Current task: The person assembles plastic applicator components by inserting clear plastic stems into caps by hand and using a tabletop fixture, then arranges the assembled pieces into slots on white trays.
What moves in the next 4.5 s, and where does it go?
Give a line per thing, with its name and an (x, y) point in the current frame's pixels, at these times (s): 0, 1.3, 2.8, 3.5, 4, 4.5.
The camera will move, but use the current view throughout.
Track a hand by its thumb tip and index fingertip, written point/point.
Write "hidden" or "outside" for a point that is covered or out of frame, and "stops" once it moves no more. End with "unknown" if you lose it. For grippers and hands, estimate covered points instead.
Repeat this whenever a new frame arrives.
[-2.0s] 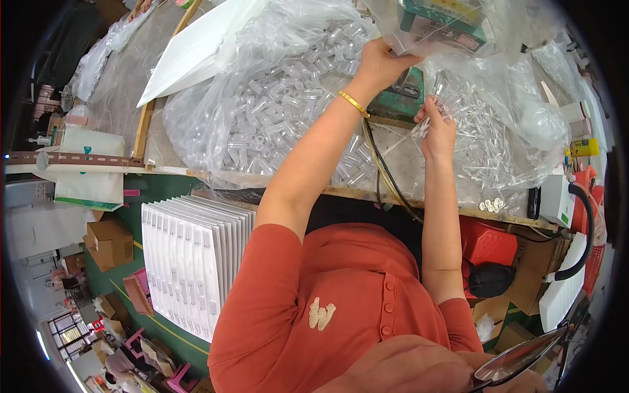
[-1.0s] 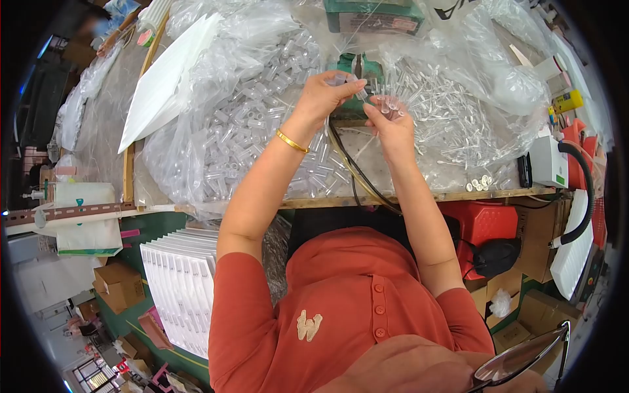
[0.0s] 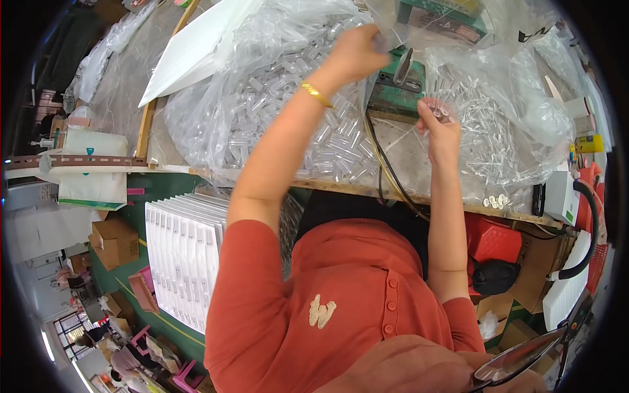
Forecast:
bunch of clear plastic stems: (439, 111) (426, 73) (449, 124) (449, 123) (451, 125) (444, 119)
clear plastic applicator caps: (381, 42) (391, 34) (147, 261) (156, 264) hidden hidden
left hand: (384, 55)/(382, 42) (415, 42)/(411, 34) (144, 261)/(140, 265) (160, 269)/(156, 264) (150, 252)/(147, 251) (150, 209)/(139, 205)
right hand: (423, 103)/(422, 102) (410, 59)/(412, 61) (460, 108)/(453, 113) (459, 106)/(452, 112) (457, 113)/(446, 115) (445, 109)/(439, 106)

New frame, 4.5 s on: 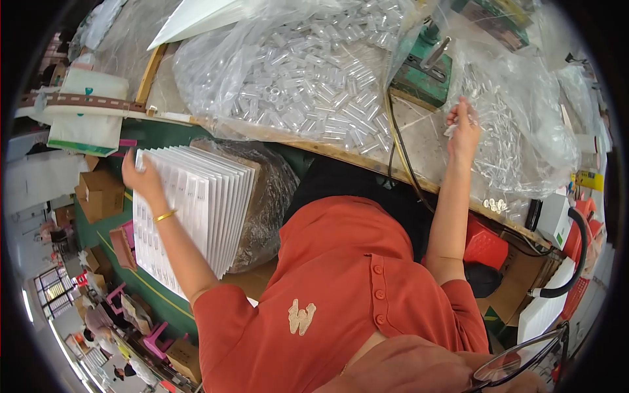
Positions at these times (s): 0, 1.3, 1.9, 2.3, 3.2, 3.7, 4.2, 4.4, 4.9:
bunch of clear plastic stems: (464, 113) (435, 84) (467, 81) (460, 73) (469, 116) (454, 113) (457, 109) (453, 104) (459, 68)
clear plastic applicator caps: hidden (396, 68) (440, 44) (436, 32) (419, 47) (409, 55) (431, 59) (429, 59) (434, 26)
left hand: (143, 154)/(132, 149) (392, 65)/(400, 73) (455, 54)/(448, 51) (454, 46)/(448, 37) (394, 43)/(376, 37) (416, 53)/(409, 57) (443, 65)/(428, 70) (441, 64)/(427, 69) (455, 38)/(451, 31)
right hand: (467, 104)/(461, 100) (417, 91)/(420, 89) (448, 69)/(447, 71) (448, 55)/(444, 61) (458, 108)/(453, 103) (442, 108)/(441, 108) (440, 106)/(441, 109) (438, 99)/(439, 102) (444, 48)/(445, 54)

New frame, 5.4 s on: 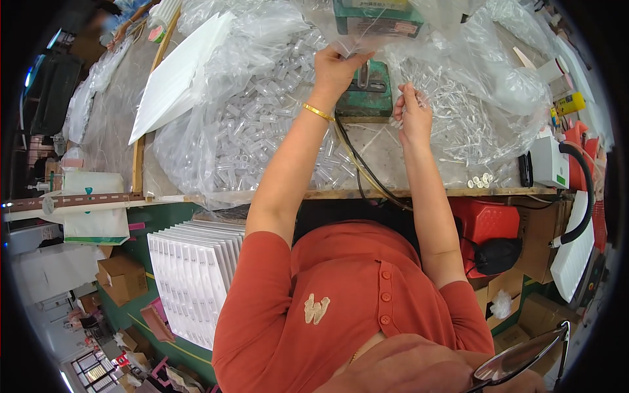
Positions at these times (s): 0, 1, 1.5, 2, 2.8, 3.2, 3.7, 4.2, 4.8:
bunch of clear plastic stems: (415, 97) (409, 125) (389, 109) (389, 110) (408, 95) (405, 113) (378, 123) (389, 94) (407, 89)
clear plastic applicator caps: (346, 49) (333, 81) (327, 97) (345, 99) (347, 50) (307, 74) (324, 94) (349, 63) (346, 48)
left hand: (371, 53)/(365, 45) (315, 102)/(300, 96) (343, 103)/(340, 95) (361, 105)/(357, 104) (373, 55)/(365, 46) (307, 86)/(302, 77) (334, 90)/(328, 89) (370, 70)/(361, 65) (377, 56)/(367, 41)
right hand: (410, 84)/(399, 89) (406, 110)/(400, 109) (380, 115)/(382, 112) (374, 120)/(381, 115) (389, 85)/(390, 90) (390, 113)/(388, 108) (360, 132)/(364, 130) (366, 94)/(370, 94) (392, 76)/(389, 82)

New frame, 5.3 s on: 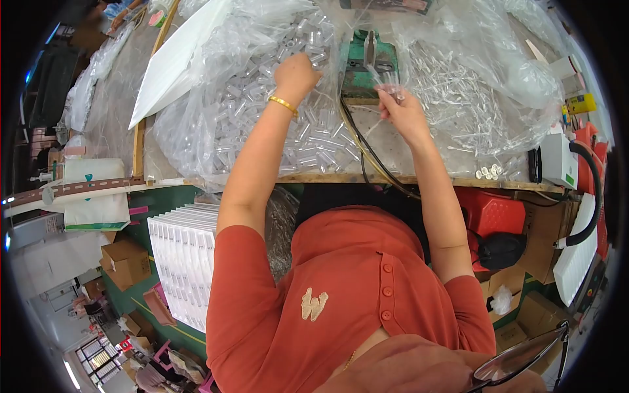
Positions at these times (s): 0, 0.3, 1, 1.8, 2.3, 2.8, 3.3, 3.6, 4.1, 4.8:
bunch of clear plastic stems: (393, 91) (390, 93) (391, 100) (395, 99) (396, 66) (409, 75) (396, 96) (295, 158) (214, 275) (214, 280)
white tray filled with applicators: (182, 272) (182, 272) (182, 272) (182, 272) (182, 272) (182, 272) (182, 272) (182, 272) (182, 272) (194, 284)
clear plastic applicator caps: (334, 52) (326, 64) (355, 89) (347, 67) (346, 28) (352, 23) (342, 38) (237, 166) (182, 314) (178, 321)
left hand: (319, 73)/(306, 68) (325, 77)/(314, 68) (355, 111)/(357, 98) (371, 72)/(357, 68) (372, 33)/(361, 24) (376, 34)/(359, 25) (366, 46)/(343, 41) (237, 162)/(234, 155) (168, 318)/(171, 316) (168, 315)/(171, 318)
right hand: (382, 91)/(378, 90) (376, 94)/(375, 91) (391, 104)/(390, 96) (381, 91)/(385, 90) (379, 60)/(382, 62) (399, 59)/(398, 63) (381, 76)/(376, 70) (280, 162)/(282, 155) (217, 273)/(213, 270) (217, 272)/(208, 278)

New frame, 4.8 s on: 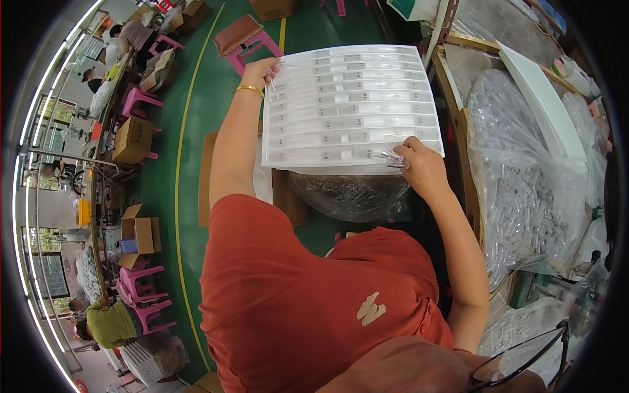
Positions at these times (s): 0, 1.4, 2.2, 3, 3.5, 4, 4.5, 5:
bunch of clear plastic stems: (394, 159) (436, 175) (450, 178) (470, 193) (496, 218) (563, 133) (572, 135) (598, 193)
empty white slotted tray: (543, 100) (543, 100) (543, 100) (543, 100) (543, 100) (555, 105) (554, 101) (549, 104)
clear plastic applicator caps: (272, 73) (273, 82) (277, 50) (299, 38) hidden hidden hidden hidden
left hand: (279, 58)/(275, 62) (269, 64)/(268, 71) (268, 39)/(271, 45) (295, 23)/(299, 25) (343, 39)/(340, 37) (554, 157)/(555, 147) (560, 138)/(557, 144) (554, 142)/(550, 144)
right hand: (407, 165)/(399, 151) (439, 179)/(436, 170) (445, 179)/(446, 176) (462, 187)/(464, 189) (490, 202)/(487, 208) (559, 142)/(566, 144) (567, 140)/(570, 145) (597, 178)/(602, 163)

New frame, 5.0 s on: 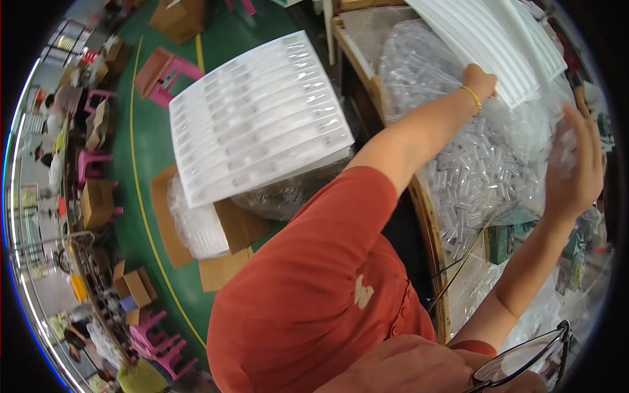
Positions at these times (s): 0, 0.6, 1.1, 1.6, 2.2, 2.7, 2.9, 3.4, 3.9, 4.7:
bunch of clear plastic stems: (564, 147) (319, 166) (324, 164) (465, 251) (503, 275) (496, 273) (508, 278) (522, 267) (506, 282) (509, 272)
empty white slotted tray: (477, 39) (242, 126) (260, 118) (289, 122) stops
clear plastic applicator caps: hidden hidden hidden hidden (509, 233) (506, 249) (526, 255) (543, 235) (540, 213) (517, 245)
left hand: (494, 80)/(489, 84) (387, 227)/(396, 223) (301, 128)/(299, 108) (451, 186)/(457, 182) (510, 234)/(509, 229) (506, 256)/(502, 249) (523, 265)/(518, 256) (539, 255)/(543, 246) (536, 225)/(539, 218) (512, 258)/(512, 254)
right hand: (558, 124)/(563, 105) (334, 155)/(334, 150) (336, 155)/(334, 150) (460, 239)/(457, 234) (505, 266)/(504, 263) (495, 261)/(494, 259) (512, 265)/(508, 263) (529, 255)/(526, 253) (510, 273)/(508, 268) (508, 266)/(511, 267)

